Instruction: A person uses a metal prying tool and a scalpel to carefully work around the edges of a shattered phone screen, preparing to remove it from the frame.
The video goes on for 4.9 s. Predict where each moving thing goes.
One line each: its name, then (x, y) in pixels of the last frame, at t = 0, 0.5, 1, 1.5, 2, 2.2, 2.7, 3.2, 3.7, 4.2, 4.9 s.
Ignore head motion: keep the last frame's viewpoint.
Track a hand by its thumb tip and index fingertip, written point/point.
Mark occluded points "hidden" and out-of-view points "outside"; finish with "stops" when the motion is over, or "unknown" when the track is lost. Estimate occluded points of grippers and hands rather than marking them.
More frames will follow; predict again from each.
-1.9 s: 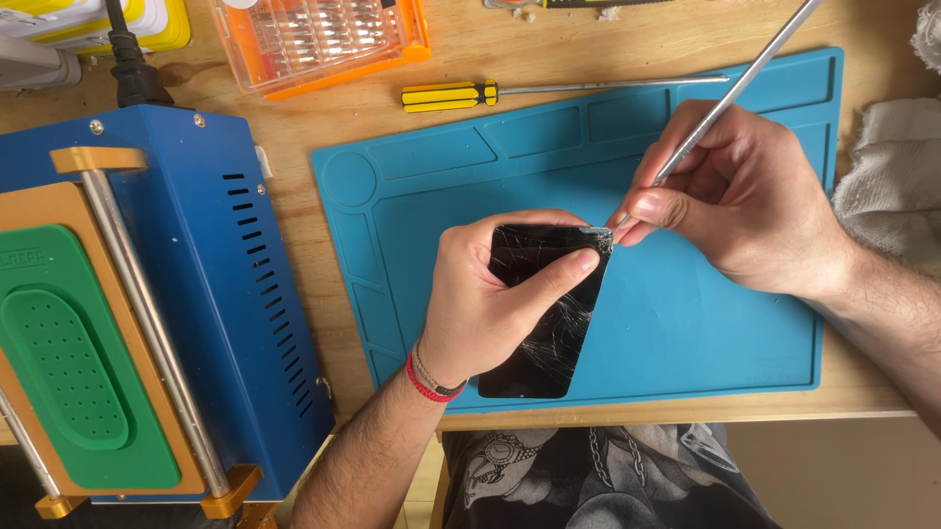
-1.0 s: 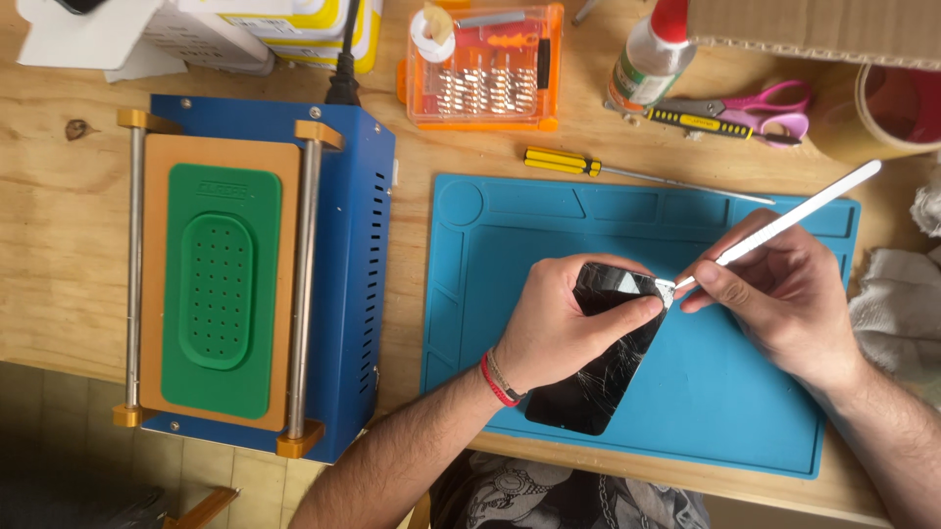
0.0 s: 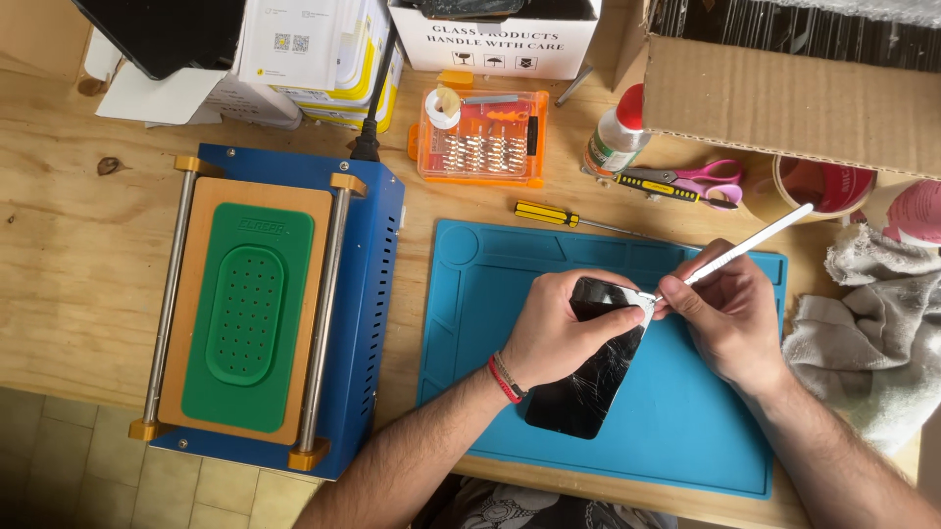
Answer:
black phone with shattered screen: (587, 359) (584, 360) (587, 355) (596, 346) stops
silver metal scalpel: (731, 254) (718, 250) (723, 249) (740, 249) (745, 251) (742, 253) (736, 248) (741, 250) (734, 249) (751, 261) (744, 259)

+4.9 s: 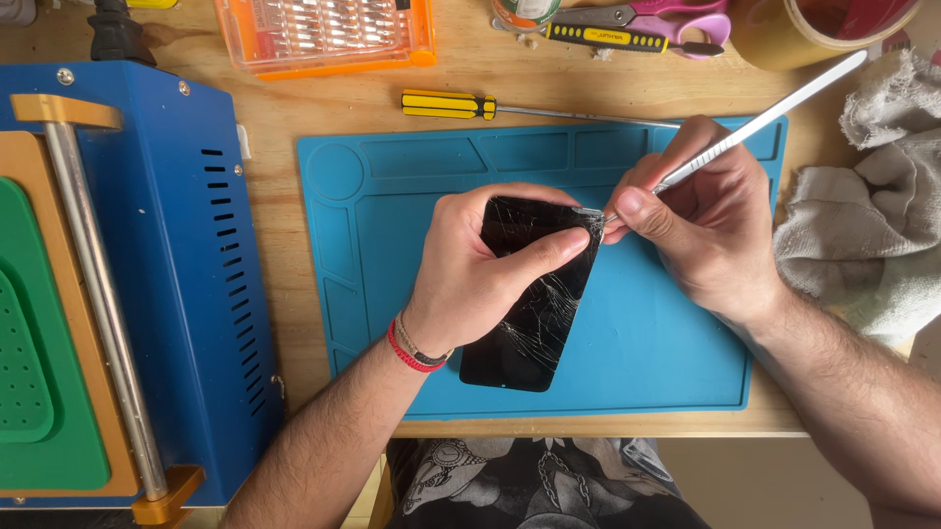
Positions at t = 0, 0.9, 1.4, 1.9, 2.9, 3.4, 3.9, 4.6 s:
black phone with shattered screen: (528, 295) (562, 302) (562, 303) (564, 300) (562, 290) (562, 288) (554, 280) (546, 283)
silver metal scalpel: (734, 140) (776, 200) (763, 212) (757, 210) (752, 218) (749, 216) (744, 205) (733, 186)
left hand: (586, 236)/(584, 217) (602, 282)/(609, 261) (605, 284)/(611, 262) (609, 271)/(613, 257) (606, 263)/(606, 240) (606, 257)/(610, 244) (600, 245)/(598, 226) (596, 238)/(592, 220)
right hand: (625, 198)/(658, 193) (654, 249)/(689, 239) (660, 255)/(696, 243) (671, 237)/(689, 234) (675, 227)/(704, 231) (675, 221)/(708, 223) (655, 200)/(653, 223) (631, 205)/(647, 212)

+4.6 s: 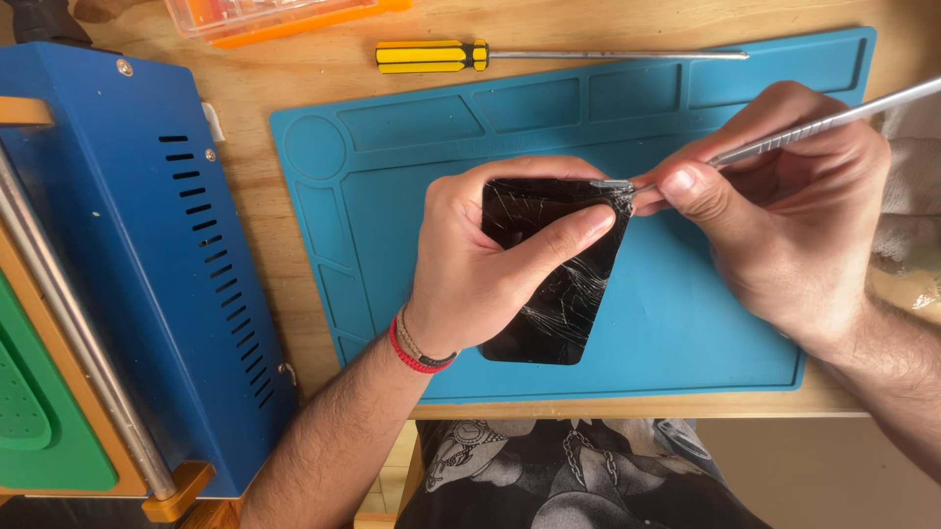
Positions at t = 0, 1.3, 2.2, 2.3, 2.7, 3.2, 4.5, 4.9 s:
black phone with shattered screen: (550, 272) (545, 278) (539, 288) (537, 289) (537, 292) (540, 280) stops
silver metal scalpel: (793, 137) (805, 105) (767, 98) (765, 98) (753, 104) (804, 90) stops
left hand: (608, 217)/(605, 192) (605, 213)/(605, 190) (608, 229)/(604, 204) (610, 232)/(604, 205) (611, 240)/(612, 222) (604, 207)/(601, 191) stops
right hand: (655, 169)/(677, 176) (659, 160)/(685, 158) (643, 178)/(669, 184) (646, 179)/(668, 184) (649, 195)/(662, 193) (658, 148)/(688, 151) (663, 155)/(691, 144) (652, 162)/(686, 150)

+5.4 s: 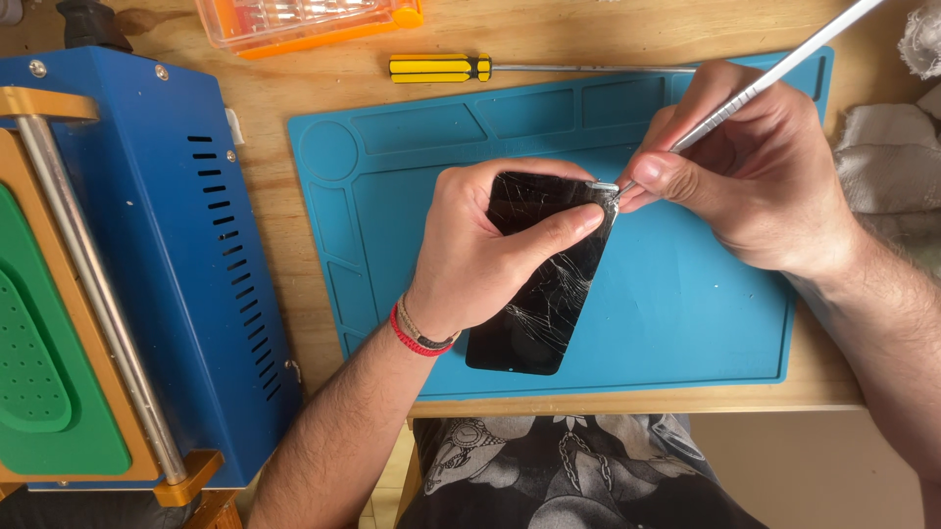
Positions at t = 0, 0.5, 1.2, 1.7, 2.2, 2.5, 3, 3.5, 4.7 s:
silver metal scalpel: (743, 97) (736, 100) (735, 99) (727, 99) (774, 87) (757, 83) (756, 99) (776, 100) (757, 107)
left hand: (599, 212)/(596, 191) (602, 216)/(598, 195) (602, 214)/(598, 191) (605, 219)/(601, 195) (600, 201)/(597, 195) (604, 208)/(600, 195) (601, 214)/(597, 182) (606, 205)/(598, 173) (595, 193)/(588, 170)
right hand: (640, 167)/(668, 165) (641, 171)/(666, 168) (630, 174)/(658, 173) (641, 176)/(655, 173) (631, 163)/(670, 157) (640, 170)/(656, 164) (642, 157)/(655, 161) (646, 144)/(660, 157) (655, 139)/(662, 144)

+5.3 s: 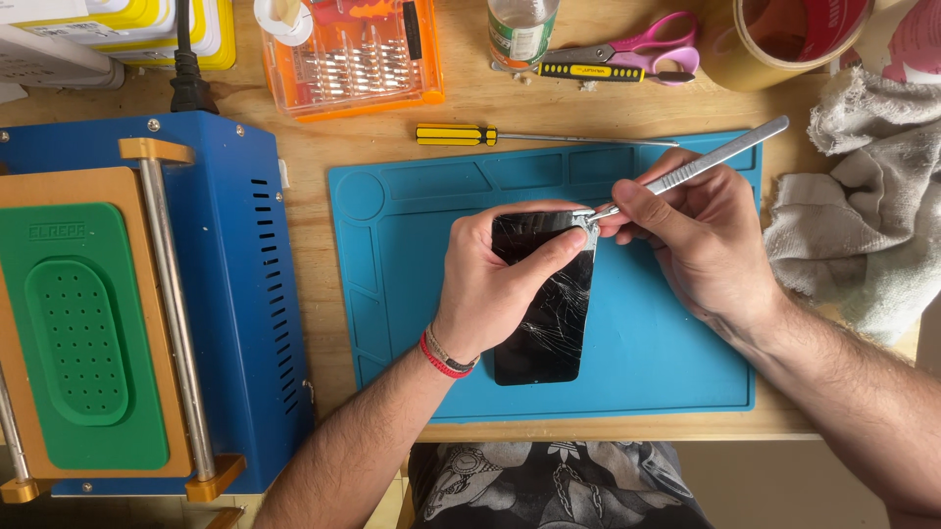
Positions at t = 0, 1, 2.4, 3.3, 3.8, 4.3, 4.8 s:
silver metal scalpel: (690, 170) (691, 164) (691, 159) (706, 167) (708, 167) (702, 168) (690, 162)
right hand: (621, 191)/(628, 202) (622, 205)/(626, 212) (618, 210)/(628, 213) (623, 193)/(637, 199) (627, 189)/(638, 197) (623, 193)/(637, 200) (622, 195)/(627, 201)

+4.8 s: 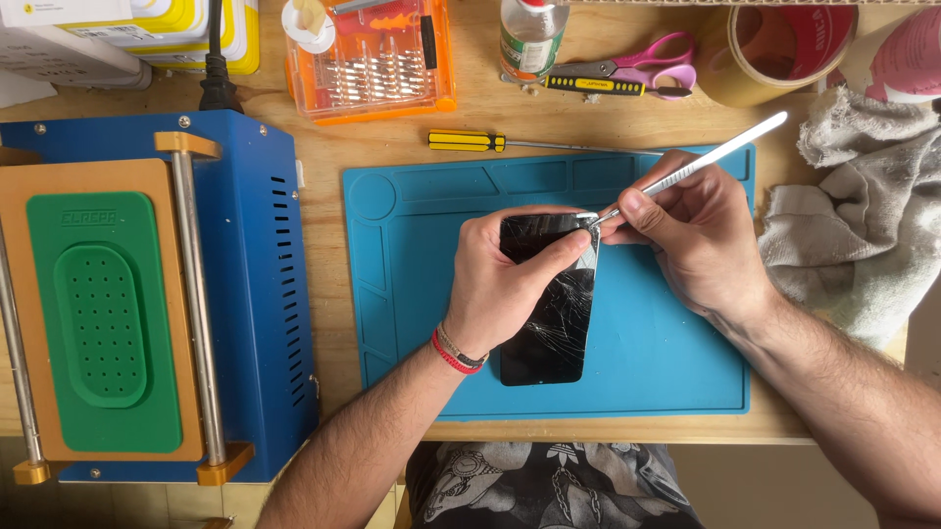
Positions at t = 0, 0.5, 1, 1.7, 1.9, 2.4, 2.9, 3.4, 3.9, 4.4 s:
black phone with shattered screen: (545, 300) (542, 306) (541, 304) (540, 303) (541, 301) (531, 339) (530, 321) stops
silver metal scalpel: (688, 169) (688, 166) (697, 171) (690, 170) (708, 167) (658, 324) (613, 330) (615, 330) (612, 332) (659, 272)
left hand: (586, 234)/(592, 222) (589, 235)/(593, 235) (581, 237)/(590, 232) (577, 238)/(586, 228) (576, 233)/(579, 221) (540, 261)/(548, 247) (540, 272)/(547, 255) (541, 272)/(549, 259) stops
right hand: (624, 199)/(629, 206) (625, 205)/(626, 208) (625, 206)/(629, 210) (624, 214)/(628, 221) (639, 200)/(639, 203) (604, 289)/(602, 277) (583, 316)/(581, 303) (586, 317)/(587, 298) (582, 317)/(585, 300) (621, 286)/(611, 273)

